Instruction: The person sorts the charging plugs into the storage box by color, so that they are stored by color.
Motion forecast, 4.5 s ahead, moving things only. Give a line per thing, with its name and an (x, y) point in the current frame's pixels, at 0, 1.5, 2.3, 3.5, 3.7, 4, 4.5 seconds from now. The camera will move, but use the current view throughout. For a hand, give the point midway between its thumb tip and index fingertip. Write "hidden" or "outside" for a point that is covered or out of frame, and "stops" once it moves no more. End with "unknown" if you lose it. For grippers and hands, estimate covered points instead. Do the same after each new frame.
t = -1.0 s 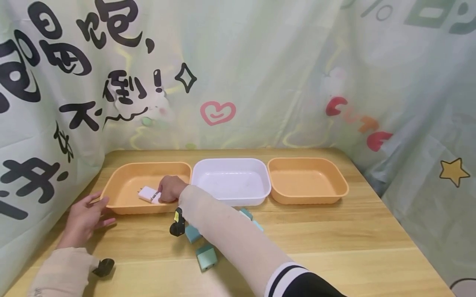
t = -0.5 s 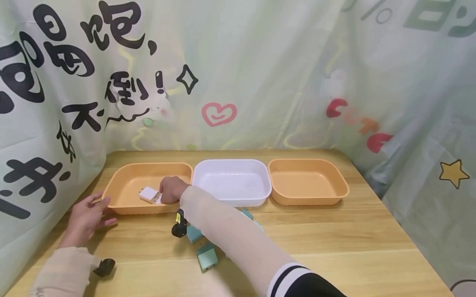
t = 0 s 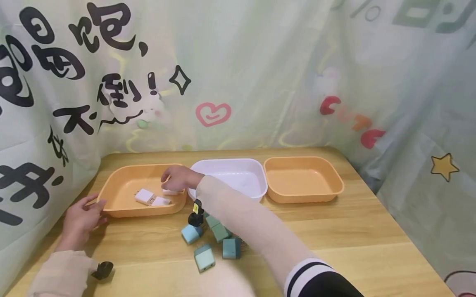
blue charging plug: hidden (251, 231) (250, 231) (254, 236) stops
left hand: (101, 198) (193, 189) (196, 192) stops
right hand: (164, 185) (244, 203) (252, 224) (257, 235) (256, 237) (257, 242) (258, 238)

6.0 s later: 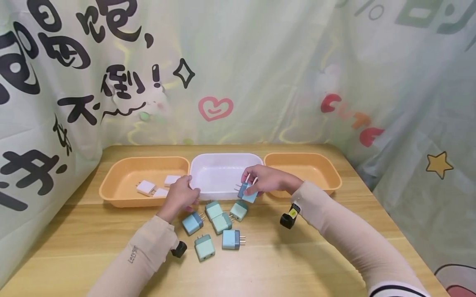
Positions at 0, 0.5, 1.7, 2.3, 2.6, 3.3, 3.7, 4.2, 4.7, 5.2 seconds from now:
blue charging plug: (248, 193) (239, 179) (234, 175) stops
right hand: (247, 190) (239, 176) (234, 173) (234, 174) (235, 173) (233, 161) (234, 168) (232, 202) (234, 235) (235, 241)

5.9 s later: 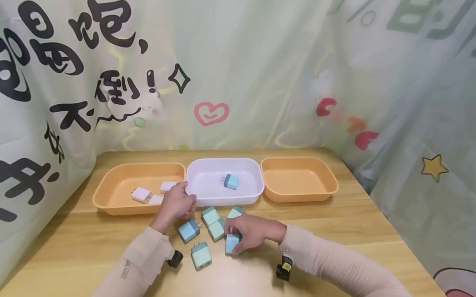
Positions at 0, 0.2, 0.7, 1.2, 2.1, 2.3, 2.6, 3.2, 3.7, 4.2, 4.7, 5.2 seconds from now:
blue charging plug: (234, 243) (234, 242) (233, 233) (230, 222) (222, 202) (218, 195) (215, 189) (211, 180) stops
right hand: (234, 245) (234, 242) (234, 233) (231, 223) (222, 201) (220, 194) (216, 188) (212, 179) stops

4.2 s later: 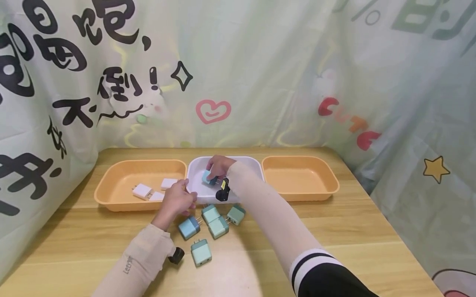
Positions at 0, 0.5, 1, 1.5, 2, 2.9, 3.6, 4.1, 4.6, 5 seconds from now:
blue charging plug: (189, 228) (189, 228) (189, 228) (189, 228) (189, 228) (188, 227) (198, 230) (199, 232) (201, 233) (201, 225)
right hand: (210, 177) (212, 176) (211, 175) (210, 172) (212, 187) (196, 233) (200, 232) (202, 234) (199, 236) (200, 226)

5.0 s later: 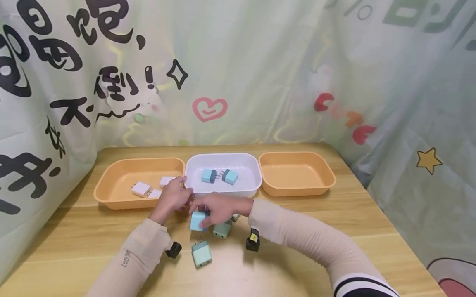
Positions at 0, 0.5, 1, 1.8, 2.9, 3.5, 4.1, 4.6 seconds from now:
blue charging plug: (199, 221) (206, 206) (213, 181) (220, 183) stops
left hand: (192, 184) (192, 184) (192, 184) (192, 184) (192, 184) (195, 189) (208, 220) (213, 256)
right hand: (198, 222) (204, 204) (214, 179) (221, 181) (227, 177) (277, 156) (346, 160) (341, 178)

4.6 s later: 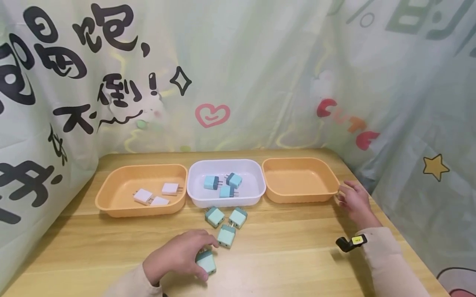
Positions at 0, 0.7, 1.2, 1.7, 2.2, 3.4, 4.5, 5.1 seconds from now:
green charging plug: (206, 263) (207, 262) (215, 254) (229, 236) (236, 217) (261, 194) (278, 179) (284, 181)
left hand: (217, 265) (214, 270) (221, 259) (233, 234) (241, 211) (268, 188) (278, 171) (279, 171)

